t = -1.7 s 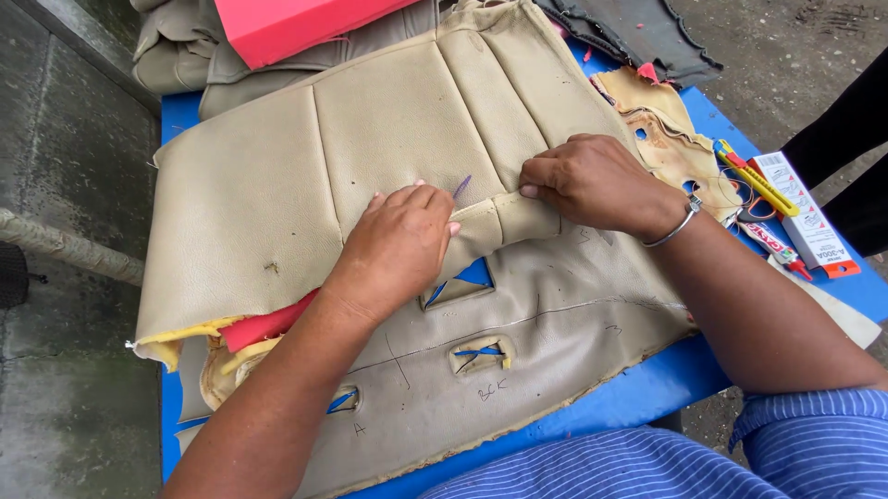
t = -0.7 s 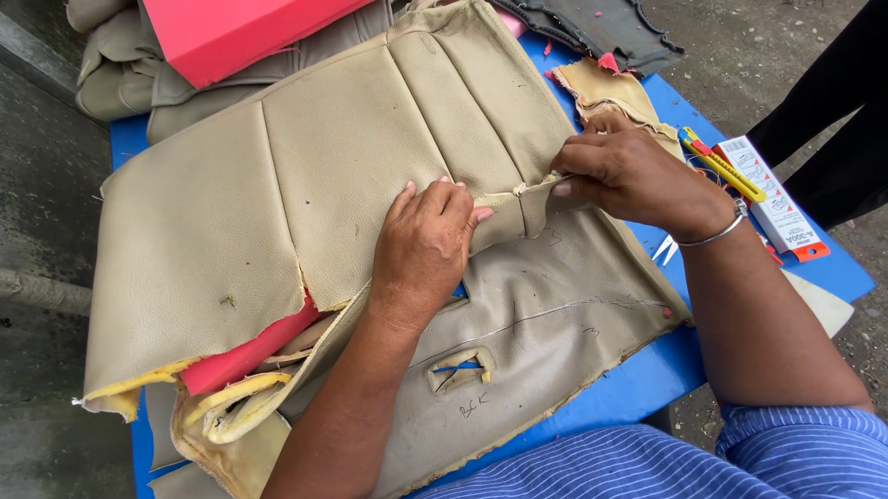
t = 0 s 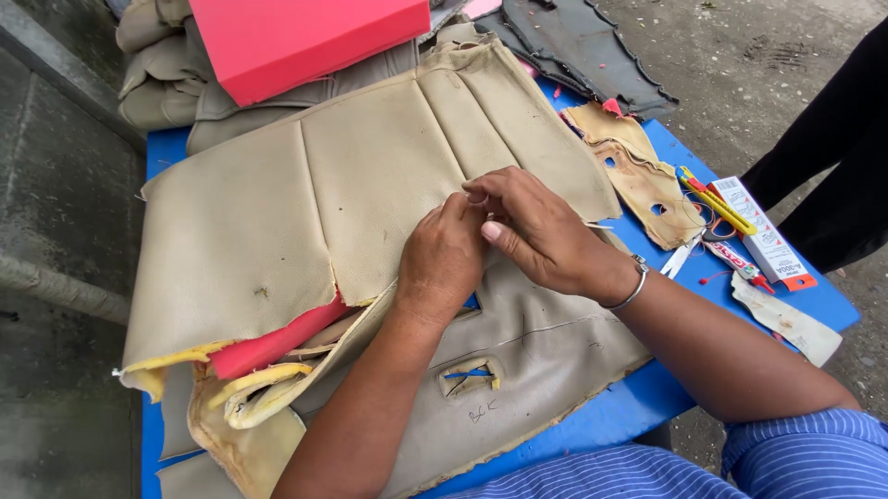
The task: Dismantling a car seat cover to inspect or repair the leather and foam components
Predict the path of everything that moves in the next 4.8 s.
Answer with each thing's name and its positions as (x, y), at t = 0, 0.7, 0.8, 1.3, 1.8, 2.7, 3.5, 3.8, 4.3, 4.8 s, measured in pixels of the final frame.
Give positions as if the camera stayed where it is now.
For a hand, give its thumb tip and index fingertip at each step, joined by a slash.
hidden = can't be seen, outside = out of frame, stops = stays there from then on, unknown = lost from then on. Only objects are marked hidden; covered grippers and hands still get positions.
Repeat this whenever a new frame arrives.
beige seat cover with curved side panel: (382, 312) (400, 308) (392, 314) (363, 308) (358, 307) (430, 295) (448, 302) (456, 320) (370, 352) (382, 367)
red foam block: (275, 344) (275, 344) (275, 344) (275, 344) (275, 344) (275, 344) (275, 344) (275, 344) (240, 337) (219, 343)
left hand: (494, 221)/(480, 221) (376, 325)/(353, 317) (373, 316)/(365, 307) (352, 266)/(338, 269) (287, 363)/(239, 321) (257, 348)/(215, 289) (303, 394)/(285, 366) (324, 394)/(285, 374) (260, 355)/(182, 324) (260, 375)/(174, 332)
right hand: (483, 226)/(465, 193) (427, 272)/(415, 271) (399, 307)/(400, 281) (354, 280)/(364, 254) (353, 269)/(365, 260) (324, 377)/(316, 334) (338, 381)/(340, 353) (327, 377)/(303, 377) (319, 340)/(282, 340) (277, 335)/(259, 324)

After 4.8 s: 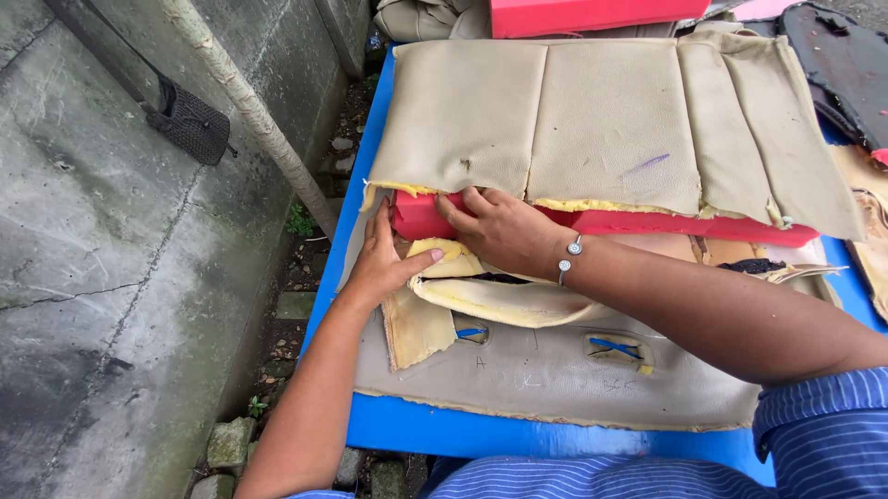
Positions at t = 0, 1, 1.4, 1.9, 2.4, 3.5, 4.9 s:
beige seat cover with curved side panel: (534, 302) (580, 244) (585, 236) (591, 226) (644, 231) (714, 251) (640, 236)
left hand: (441, 260)/(386, 199) (536, 199)/(554, 190) (547, 237)/(547, 214) (563, 190)/(538, 192) (623, 231)/(626, 182) (719, 252)/(717, 230) (632, 206)/(618, 205)
right hand: (467, 234)/(456, 219) (625, 222)/(622, 221) (619, 210)/(637, 208) (625, 190)/(630, 194) (712, 224)/(721, 209) (760, 242)/(762, 231) (707, 206)/(724, 180)

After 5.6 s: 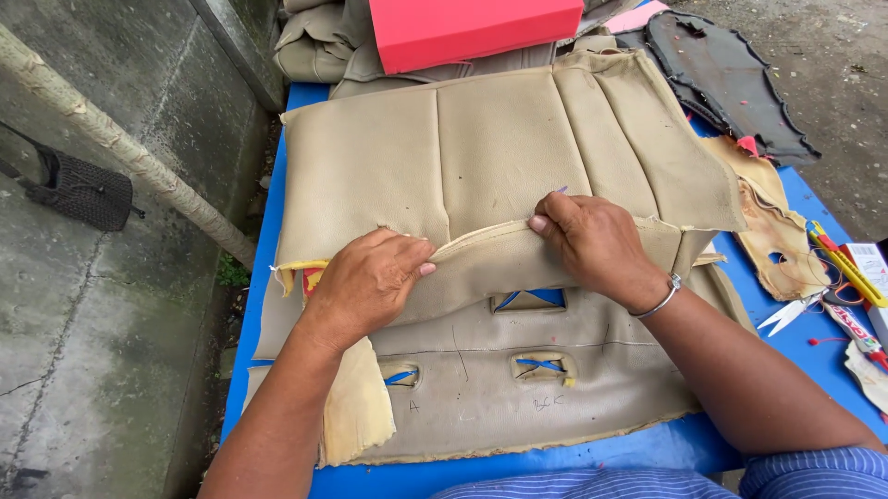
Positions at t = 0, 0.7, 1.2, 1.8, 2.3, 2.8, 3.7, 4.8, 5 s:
beige seat cover with curved side panel: (493, 263) (466, 283) (463, 271) (469, 281) (475, 280) (498, 262) (563, 262) (587, 253) (586, 250)
left hand: (428, 266)/(430, 260) (422, 231)/(413, 234) (349, 263)/(345, 271) (438, 252)/(439, 208) (463, 201)/(465, 169) (483, 225)/(476, 181) (565, 242)/(558, 190) (613, 229)/(599, 213) (608, 225)/(597, 201)
right hand: (532, 220)/(542, 218) (449, 246)/(454, 217) (443, 236)/(470, 232) (446, 233)/(466, 234) (452, 228)/(467, 230) (535, 213)/(561, 215) (595, 238)/(612, 218) (662, 214)/(673, 218) (663, 206)/(673, 216)

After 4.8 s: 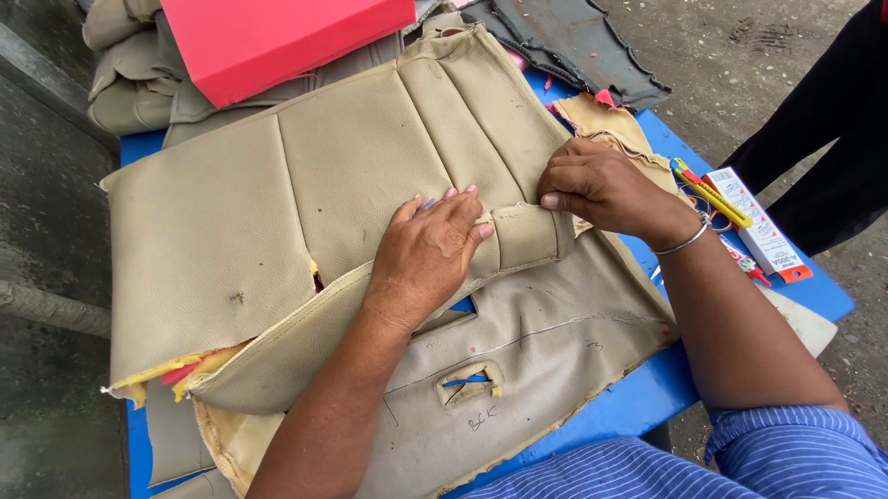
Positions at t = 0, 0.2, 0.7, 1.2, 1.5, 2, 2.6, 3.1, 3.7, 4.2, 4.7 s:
beige seat cover with curved side panel: (479, 259) (477, 256) (446, 279) (419, 273) (401, 282) (369, 309) (346, 337) (334, 341) (397, 296) (400, 307) (407, 300)
left hand: (494, 230)/(478, 213) (490, 225)/(475, 201) (438, 269)/(418, 222) (372, 257)/(356, 254) (371, 244)/(359, 255) (288, 339)/(262, 313) (276, 334)/(268, 307) (245, 343)/(244, 334) (153, 473)/(194, 437) outside outside
right hand: (537, 201)/(549, 200) (535, 192)/(549, 198) (474, 221)/(476, 211) (481, 208)/(492, 204) (430, 255)/(418, 244) (377, 300)/(371, 265) (302, 307)/(306, 284) (292, 309)/(307, 296) (258, 392)/(232, 343) (262, 377)/(205, 351) (243, 410)/(202, 349)

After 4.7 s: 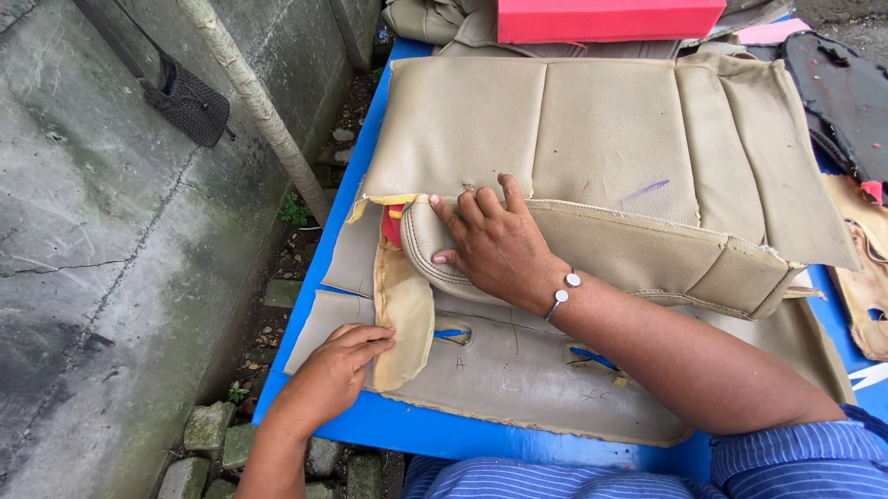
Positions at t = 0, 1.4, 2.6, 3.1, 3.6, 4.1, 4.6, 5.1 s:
beige seat cover with curved side panel: (590, 252) (594, 248) (547, 261) (560, 240) (581, 247) (596, 290) stops
left hand: (364, 364)/(395, 344) (410, 147)/(396, 144) (508, 113)/(517, 142) (546, 175)/(534, 179) (573, 210)/(565, 193) (613, 268)/(607, 210) (600, 248)/(634, 199) (611, 210)/(636, 194)
right hand: (430, 258)/(431, 198) (434, 250)/(440, 200) (584, 247)/(602, 216) (588, 182)/(606, 181) (640, 213)/(649, 186) (680, 271)/(671, 223) (658, 265)/(686, 221) (637, 235)/(668, 202)

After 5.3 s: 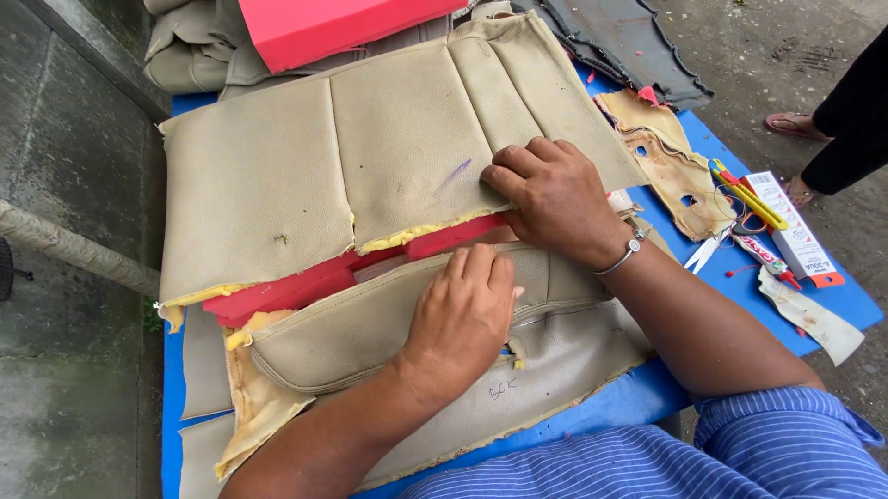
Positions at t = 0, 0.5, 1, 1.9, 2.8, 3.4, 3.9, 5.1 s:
beige stitched leather seat panel: (405, 139) (395, 126) (399, 130) (392, 158) stops
beige seat cover with curved side panel: (409, 308) (412, 309) (398, 307) (438, 307) (469, 397) (483, 398) stops
red foam block: (382, 258) (382, 258) (382, 258) (382, 258) (384, 244) (389, 279) (415, 277) (415, 277)
red foam block: hidden (578, 200) (578, 200) (578, 200) (578, 200) (578, 200) (576, 201) (590, 229)
left hand: (513, 290)/(499, 267) (534, 322)/(491, 250) (519, 276)/(478, 229) (493, 323)/(455, 269) (516, 327)/(489, 276) (513, 322)/(479, 283) (505, 331)/(481, 280) (487, 371)/(451, 314)
right hand: (493, 204)/(489, 178) (462, 195)/(447, 156) (455, 192)/(428, 166) (490, 288)/(492, 266) (429, 235)/(421, 230) (435, 272)/(435, 270) (530, 226)/(526, 213) (534, 264)/(536, 255)

